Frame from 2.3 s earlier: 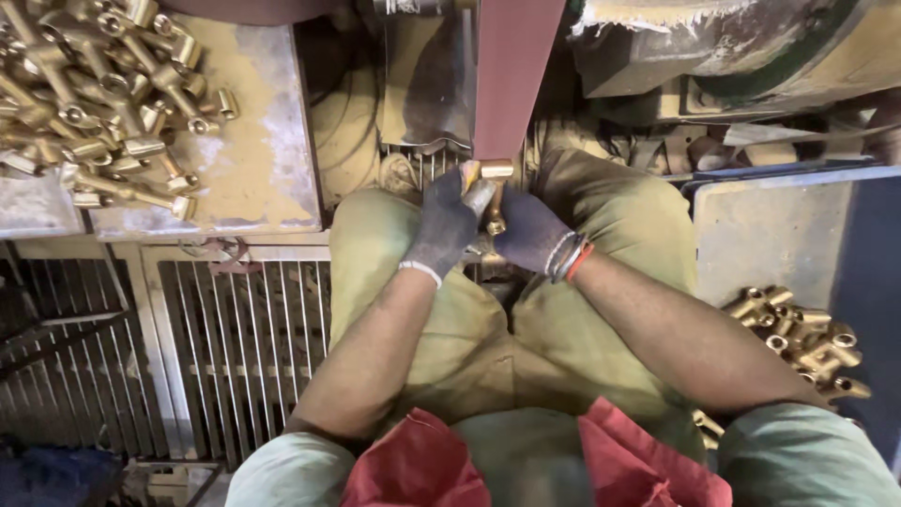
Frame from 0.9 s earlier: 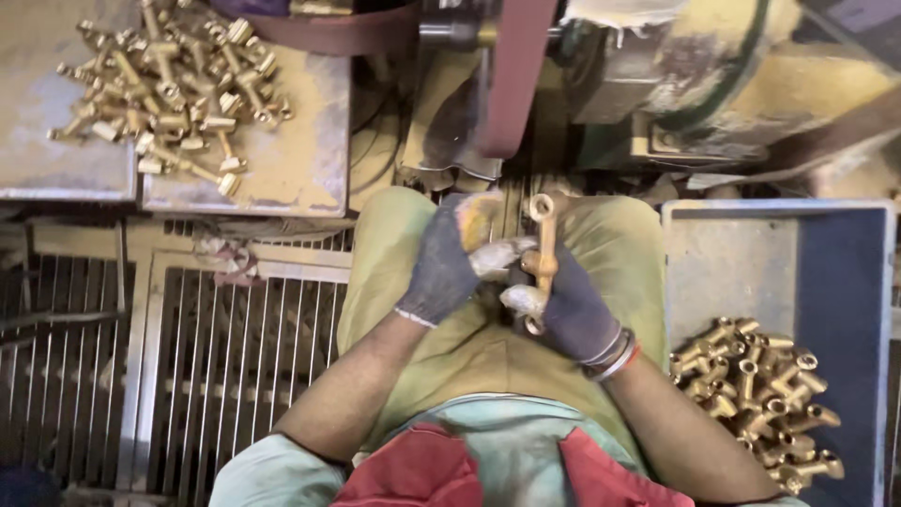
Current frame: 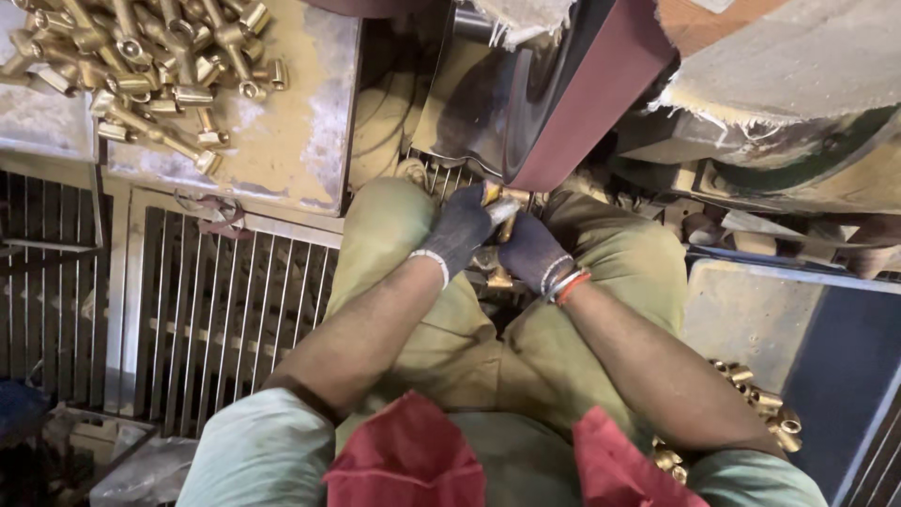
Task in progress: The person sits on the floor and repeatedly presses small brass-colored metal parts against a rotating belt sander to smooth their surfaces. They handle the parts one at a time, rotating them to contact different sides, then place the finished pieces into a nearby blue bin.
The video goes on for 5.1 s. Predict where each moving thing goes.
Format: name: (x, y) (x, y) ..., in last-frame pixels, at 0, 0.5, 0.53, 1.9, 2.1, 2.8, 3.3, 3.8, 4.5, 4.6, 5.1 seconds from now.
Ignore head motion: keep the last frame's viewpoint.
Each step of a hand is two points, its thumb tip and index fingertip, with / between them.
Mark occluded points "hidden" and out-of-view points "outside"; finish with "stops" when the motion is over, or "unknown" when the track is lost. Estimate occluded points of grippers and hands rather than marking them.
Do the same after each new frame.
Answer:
brass pipe fitting with T-shaped ends: (504, 234) (519, 238) (523, 247) (516, 231) (514, 229) (522, 246) (514, 231) (513, 225) (518, 235) (529, 236) (518, 267)
left hand: (513, 202)/(515, 199) (532, 222)/(538, 199) (532, 232)/(538, 205) (519, 199)/(521, 183) (513, 209)/(515, 188) (520, 204)/(523, 196) (518, 202)/(526, 190) (512, 182)/(517, 182) (513, 193)/(518, 198) (519, 201)/(518, 190) (543, 267)/(535, 230)
right hand: (480, 256)/(479, 233) (501, 251)/(503, 234) (503, 255)/(504, 239) (509, 237)/(498, 217) (511, 243)/(501, 231) (508, 249)/(501, 230) (494, 248)/(492, 222) (499, 233)/(492, 222) (507, 248)/(493, 229) (511, 258)/(502, 233) (502, 286)/(499, 266)

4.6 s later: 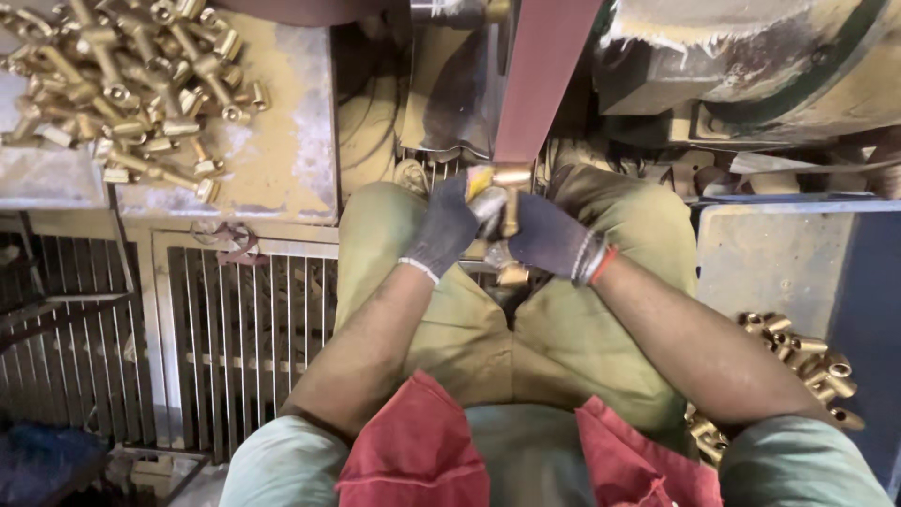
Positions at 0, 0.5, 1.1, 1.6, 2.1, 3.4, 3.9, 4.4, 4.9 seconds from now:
brass pipe fitting with T-shaped ends: (511, 225) (502, 257) (497, 228) (500, 218) (497, 228) (497, 205) (487, 232) (495, 226) (545, 306)
left hand: (498, 193)/(497, 183) (522, 251)/(510, 217) (497, 192)/(504, 192) (496, 182)/(500, 179) (497, 193)/(498, 181) (487, 181)/(490, 186) (487, 196)/(488, 187) (492, 195)/(501, 182) (490, 260)/(520, 250)
right hand: (494, 249)/(484, 226) (493, 278)/(487, 259) (472, 250)/(471, 235) (475, 241)/(482, 236) (493, 236)/(484, 214) (498, 245)/(486, 235) (467, 257)/(468, 225) (472, 252)/(484, 222) (534, 347)/(522, 272)

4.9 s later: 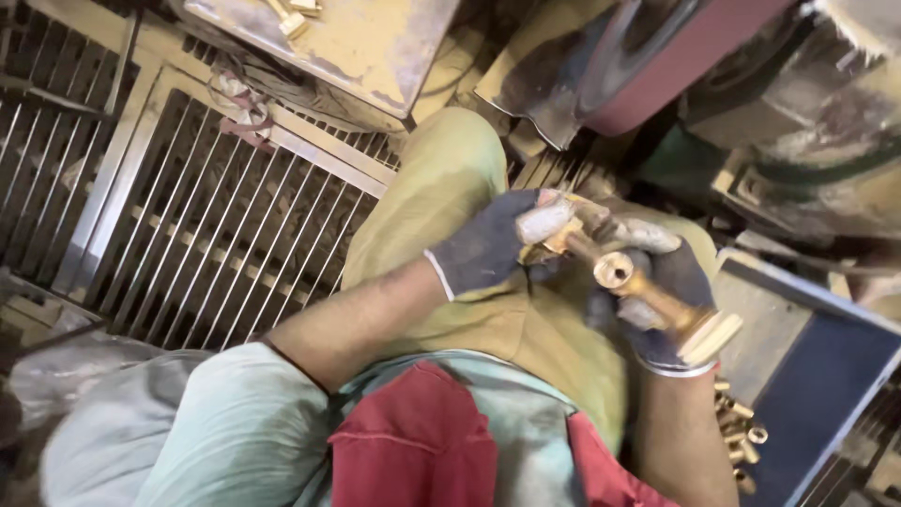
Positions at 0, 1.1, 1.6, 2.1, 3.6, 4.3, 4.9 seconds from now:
brass pipe fitting with T-shaped ends: (615, 272) (610, 151) (602, 161) (714, 259) (609, 174) (618, 311) (630, 151)
left hand: (571, 210)/(597, 214) (566, 152)/(565, 154) (567, 150)/(569, 150) (600, 261)/(623, 200) (583, 162)/(586, 167) (574, 264)/(602, 238) (581, 159)/(579, 161)
right hand: (611, 303)/(602, 232) (622, 120)/(609, 143) (636, 133)/(602, 140) (733, 250)/(673, 209) (596, 158)/(603, 145) (628, 334)/(611, 279) (640, 127)/(631, 134)

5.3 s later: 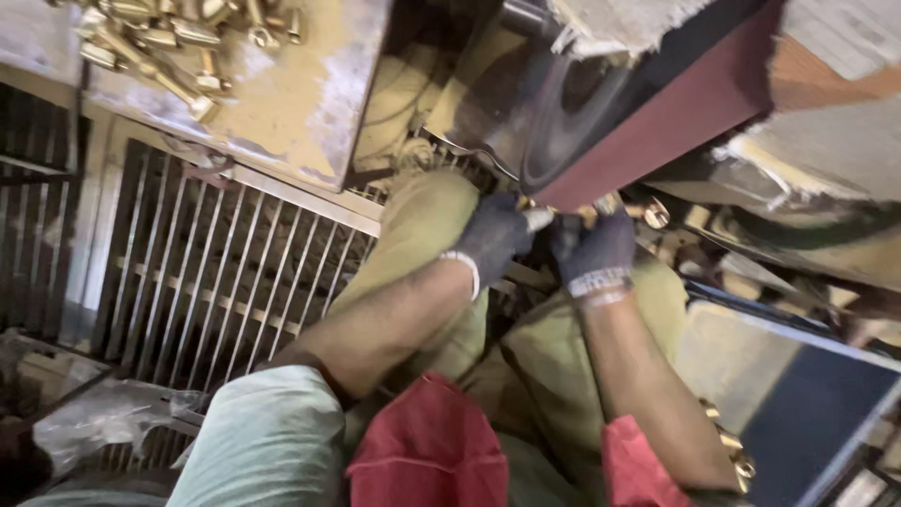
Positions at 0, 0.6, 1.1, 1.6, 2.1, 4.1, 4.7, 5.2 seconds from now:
brass pipe fitting with T-shaped ends: (591, 213) (611, 231) (669, 342) (597, 203) (587, 199) hidden hidden hidden
brass pipe fitting with T-shaped ends: hidden hidden hidden hidden hidden hidden (629, 398) (661, 421)
left hand: (547, 202)/(549, 199) (567, 220)/(569, 200) (564, 308)/(573, 286) (548, 215)/(548, 215) (541, 203)/(543, 201) (402, 222)/(398, 198) (391, 225)/(397, 210) (412, 212)/(423, 203)
right hand: (603, 176)/(594, 179) (640, 204)/(622, 197) (681, 324)/(626, 296) (621, 169)/(591, 185) (588, 190)/(574, 189) unknown

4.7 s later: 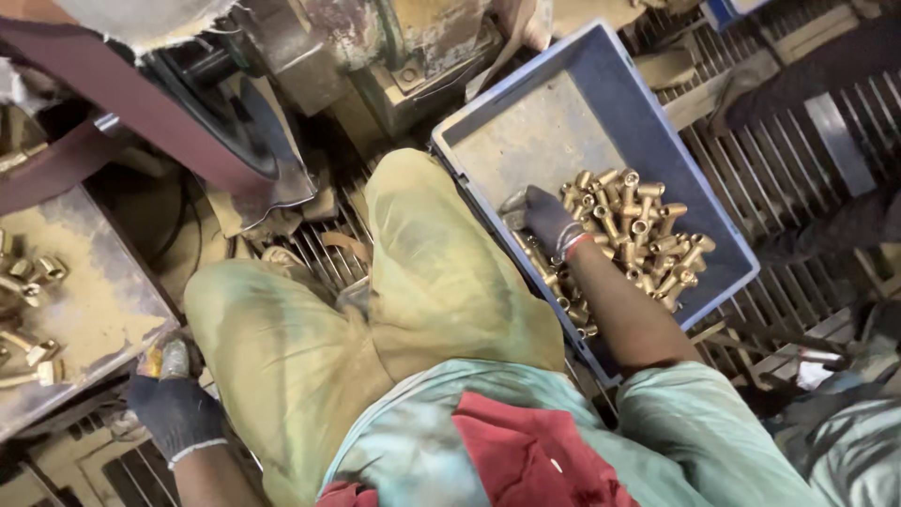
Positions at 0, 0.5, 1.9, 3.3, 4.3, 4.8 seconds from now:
brass pipe fitting with T-shaped ends: (535, 256) (543, 253) (297, 248) (290, 254) stops
left hand: (182, 349)/(176, 335) (144, 336)/(147, 323) (277, 224)/(281, 216) (274, 220)/(284, 221) (274, 237)/(268, 226) (289, 216)/(298, 211)
right hand: (514, 215)/(509, 209) (512, 211)/(514, 201) (293, 266)/(279, 258) (270, 281)/(260, 269) (297, 271)/(286, 264) (254, 273)/(245, 260)

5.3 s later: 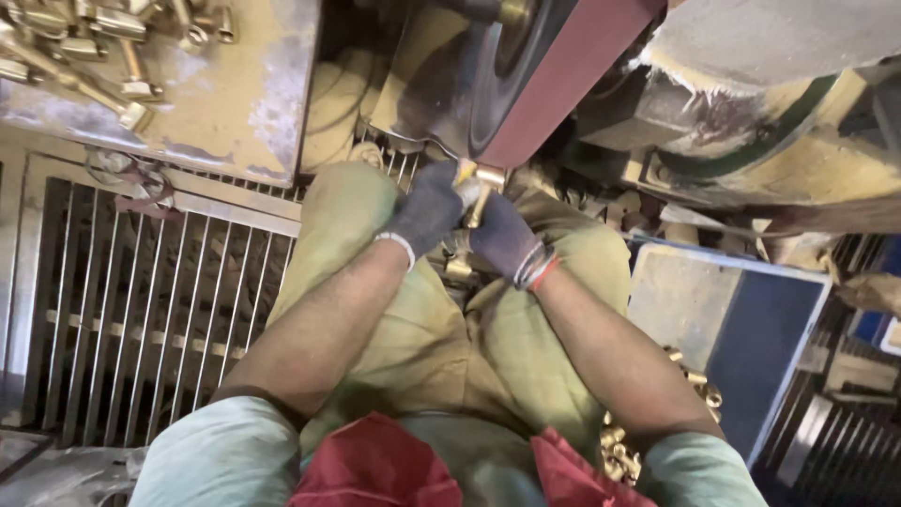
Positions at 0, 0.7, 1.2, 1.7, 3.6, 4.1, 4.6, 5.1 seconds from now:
brass pipe fitting with T-shaped ends: (473, 221) (478, 221) (489, 243) (478, 222) (455, 207) (480, 183) (467, 159) (484, 157)
left hand: (475, 182)/(472, 166) (474, 187)/(483, 177) (511, 233)/(502, 204) (490, 184)/(492, 175) (461, 171)/(455, 164) (512, 175)/(511, 159) (519, 182)/(516, 163) (513, 170)/(510, 147)
right hand: (456, 235)/(449, 206) (455, 245)/(453, 222) (472, 248)/(464, 223) (453, 240)/(451, 204) (450, 226)/(444, 220) (460, 198)/(450, 188) (441, 170)/(455, 141) (464, 179)/(444, 183)

